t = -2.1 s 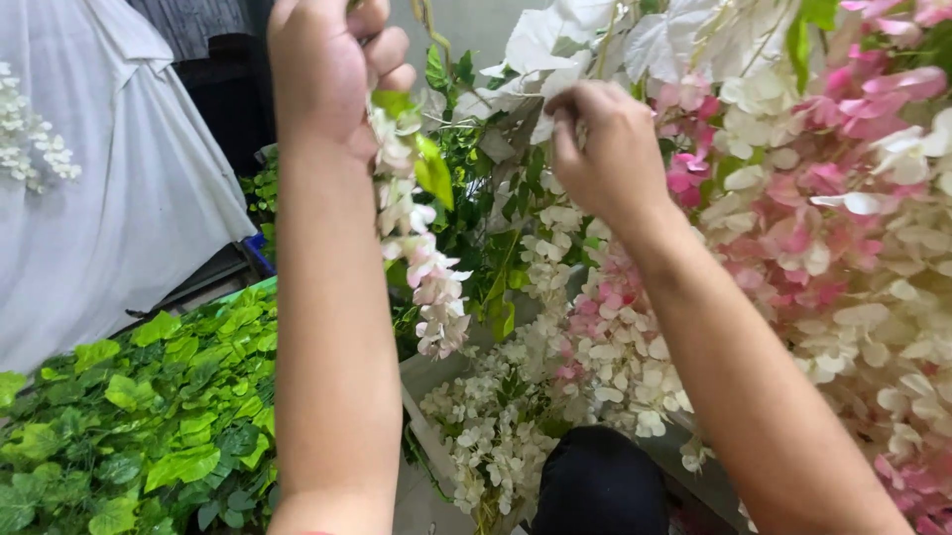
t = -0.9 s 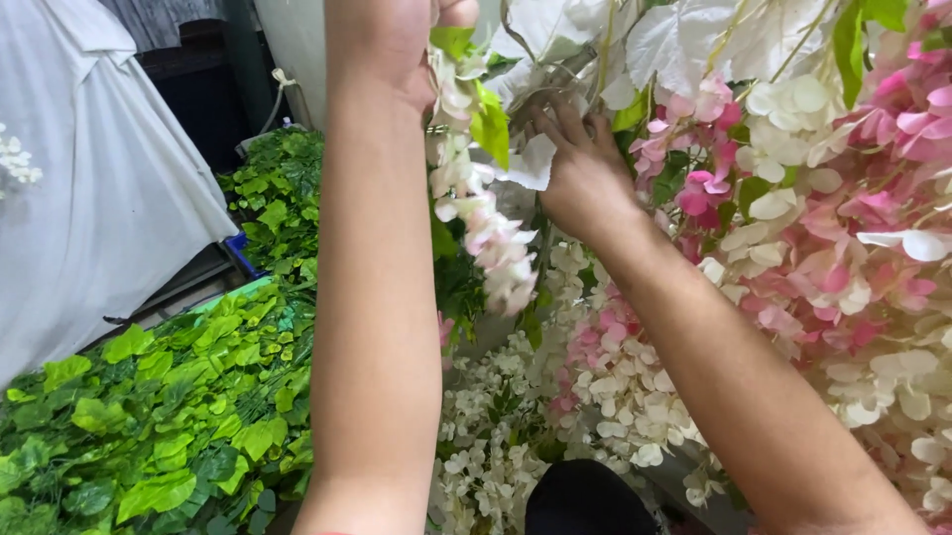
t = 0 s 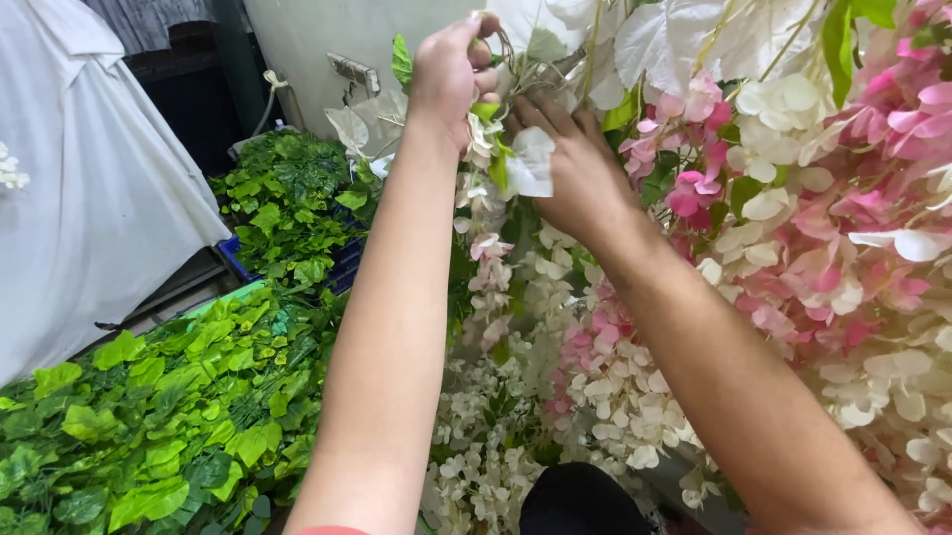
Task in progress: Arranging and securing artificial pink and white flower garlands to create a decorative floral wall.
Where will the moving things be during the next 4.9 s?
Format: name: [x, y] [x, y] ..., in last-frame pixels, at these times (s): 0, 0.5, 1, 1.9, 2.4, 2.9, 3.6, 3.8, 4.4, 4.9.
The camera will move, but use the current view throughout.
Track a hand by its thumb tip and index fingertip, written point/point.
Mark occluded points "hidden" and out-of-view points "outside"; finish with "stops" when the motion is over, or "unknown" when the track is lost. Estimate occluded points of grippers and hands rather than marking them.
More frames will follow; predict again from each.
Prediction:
pale pink and white wisteria strand: [485, 223] [490, 221] [481, 223] [484, 229] [466, 233] [427, 249] [472, 255] stops
left hand: [467, 13]/[494, 18] [482, 10]/[509, 16] [477, 16]/[504, 30] [477, 109]/[500, 109] [463, 213]/[466, 201] [420, 235]/[422, 227] [436, 239]/[425, 226] [446, 226]/[453, 224] [541, 268]/[545, 271] [730, 345]/[734, 346]
right hand: [535, 165]/[513, 120] [541, 132]/[523, 107] [535, 144]/[511, 119] [511, 161]/[502, 127] [474, 237]/[478, 219] [439, 272]/[436, 247] [501, 274]/[498, 270] [504, 265]/[504, 251] [564, 298]/[554, 285] [761, 378]/[743, 362]

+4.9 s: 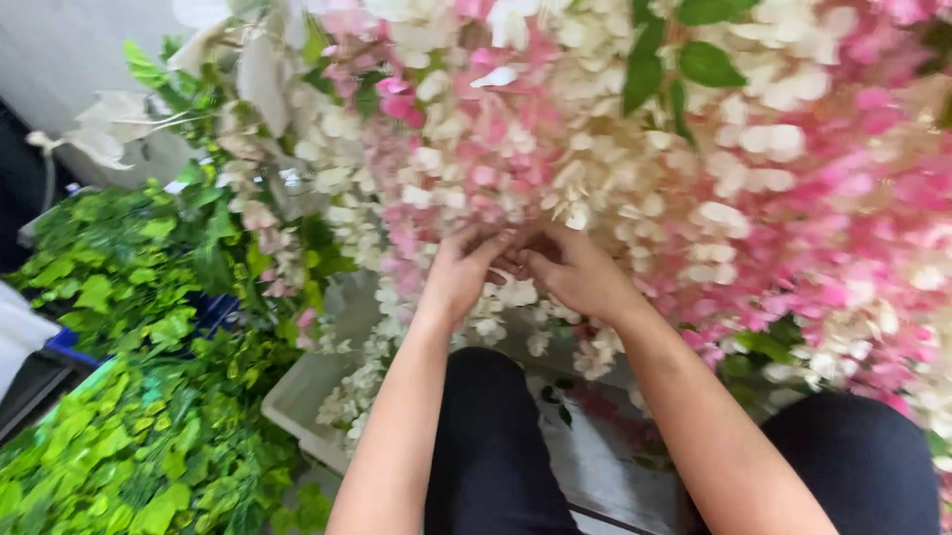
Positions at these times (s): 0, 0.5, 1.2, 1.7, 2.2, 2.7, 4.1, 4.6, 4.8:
green ivy leaf sprig: hidden hidden hidden hidden hidden [735, 361] [689, 446] [658, 436] [656, 431]
left hand: [502, 237]/[509, 237] [720, 291]/[722, 286] [781, 314]/[768, 271] [787, 307]/[774, 292] [701, 251]/[675, 238] [666, 239]/[646, 225] [652, 299]/[639, 295] [661, 333]/[641, 349] [680, 329]/[663, 352]
right hand: [526, 255]/[516, 247] [750, 304]/[731, 290] [824, 314]/[800, 296] [802, 326]/[796, 306] [788, 326]/[755, 309] [749, 341]/[761, 316] [671, 401]/[679, 413] [679, 391]/[685, 411] [737, 342]/[729, 349]

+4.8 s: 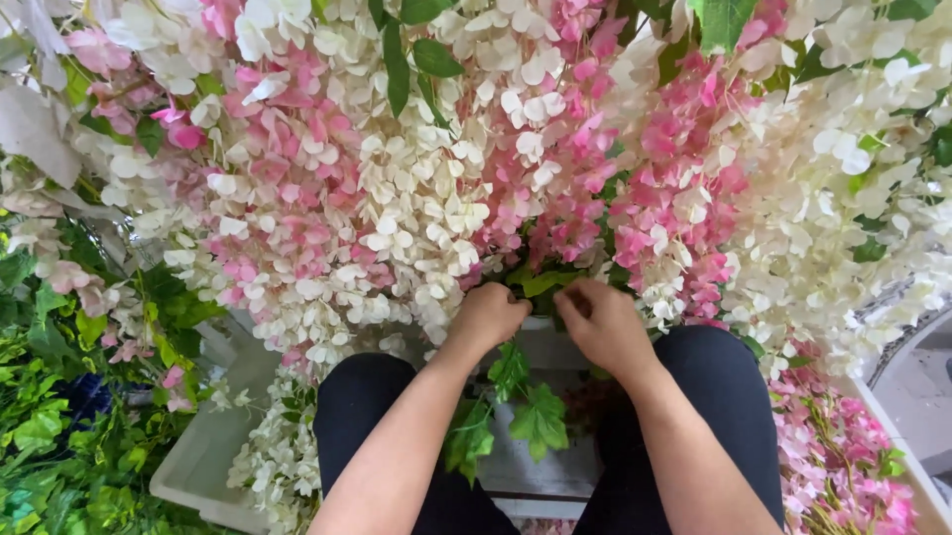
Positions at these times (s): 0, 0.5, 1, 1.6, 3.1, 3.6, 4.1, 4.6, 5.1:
green ivy leaf sprig: [510, 398] [521, 408] [539, 395] [544, 323] [538, 351] [537, 352] [552, 356] [577, 371] [568, 382]
left hand: [520, 301]/[511, 325] [548, 316]/[543, 336] [538, 327]/[523, 332] [532, 297]/[539, 283] [510, 282]/[525, 296] [509, 267]/[547, 266] [550, 272]/[566, 331] [567, 321]/[581, 326] [566, 302]/[587, 297]
right hand: [559, 303]/[558, 311] [560, 300]/[548, 331] [548, 316]/[551, 323] [538, 308]/[540, 321] [585, 323]/[564, 321] [566, 340]/[546, 348] [589, 258]/[579, 246] [598, 242]/[575, 274] [582, 254]/[578, 282]

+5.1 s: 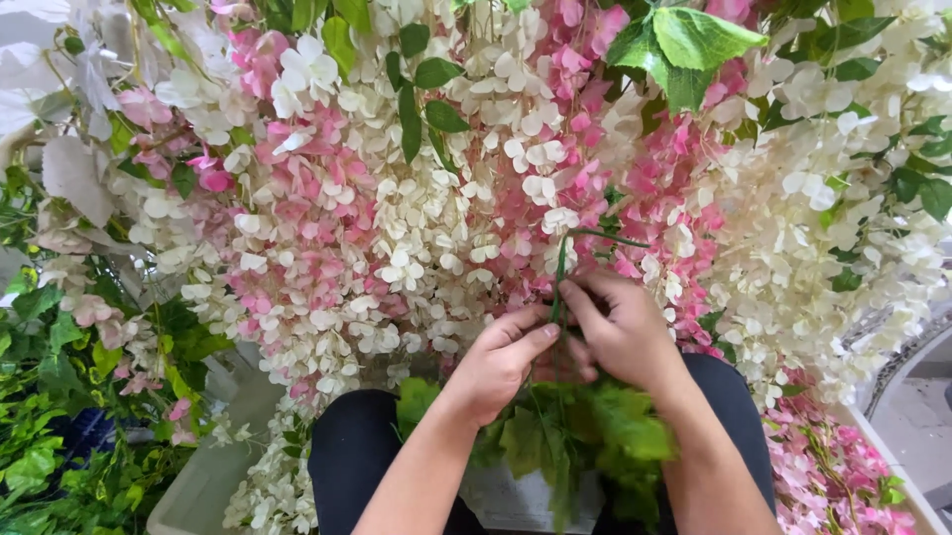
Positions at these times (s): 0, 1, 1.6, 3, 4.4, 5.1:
green ivy leaf sprig: [562, 398] [555, 427] [545, 427] [543, 410] [549, 413] [529, 429]
left hand: [559, 324]/[579, 319] [558, 371]/[594, 385] [562, 347]/[587, 356] [505, 319]/[525, 332] [513, 286]/[530, 297] [491, 301]/[507, 307]
right hand: [573, 279]/[569, 305] [591, 347]/[596, 368] [599, 308]/[595, 326] [596, 369]/[573, 367] [569, 321]/[592, 350] [548, 359]/[574, 387]

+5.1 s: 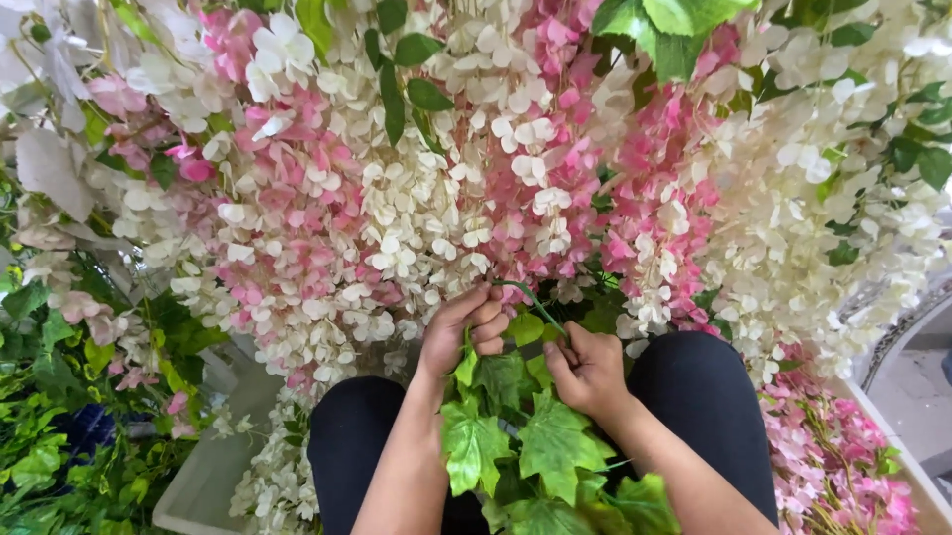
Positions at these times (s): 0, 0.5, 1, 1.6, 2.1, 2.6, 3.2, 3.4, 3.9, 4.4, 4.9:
green ivy leaf sprig: [528, 416] [531, 422] [528, 398] [516, 401] [554, 386] [547, 384] [527, 375] [524, 376] [514, 373] [494, 372] [516, 388]
left hand: [485, 286]/[501, 291] [477, 289]/[492, 297] [517, 323]/[537, 332] [522, 322]/[545, 327] [532, 320]/[538, 304] [527, 323]/[533, 308] [489, 298]/[501, 287] [501, 301]/[515, 291] [469, 298]/[483, 284] [444, 302]/[467, 292] [453, 304]/[501, 303]
right hand: [545, 344]/[573, 371] [537, 352]/[571, 376] [567, 318]/[559, 313] [559, 340]/[541, 356] [579, 332]/[561, 320] [555, 324]/[548, 336] [572, 309]/[564, 295] [542, 323]/[537, 312] [517, 304]/[504, 260] [468, 247]/[457, 260] [507, 266]/[498, 243]

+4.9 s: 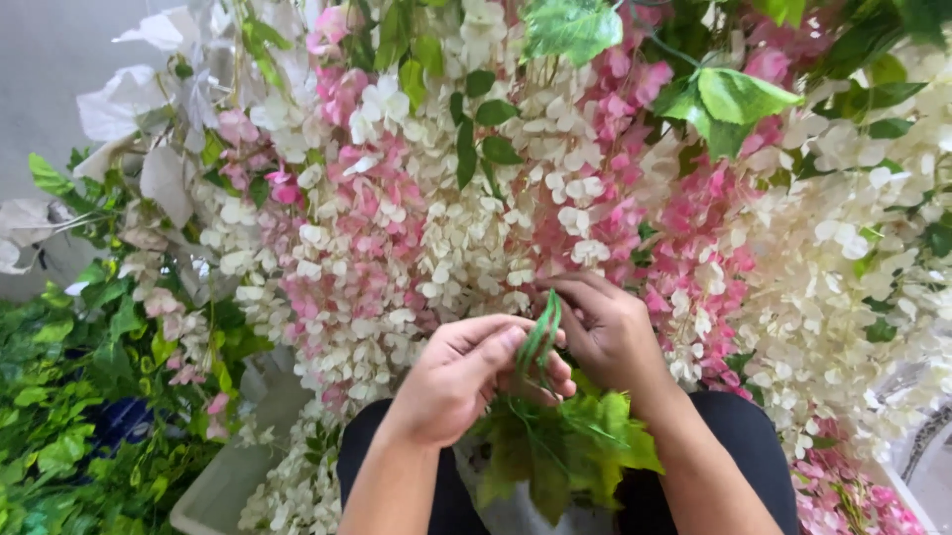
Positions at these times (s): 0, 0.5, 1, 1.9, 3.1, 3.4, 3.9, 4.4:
green ivy leaf sprig: [558, 416] [581, 425] [576, 433] [582, 426] [554, 457] [554, 462] [568, 466] [549, 473]
left hand: [511, 332]/[552, 335] [566, 391]/[578, 396] [557, 368]/[564, 374] [557, 382]/[566, 381] [556, 360]/[567, 383] [607, 412]/[605, 425] [619, 432]/[631, 428] [632, 413]/[639, 392]
right hand: [554, 303]/[546, 282] [599, 356]/[594, 343] [570, 389]/[570, 401] [604, 357]/[591, 362] [596, 378]/[575, 354] [601, 309]/[590, 347] [622, 304]/[603, 339] [577, 361]/[607, 383]

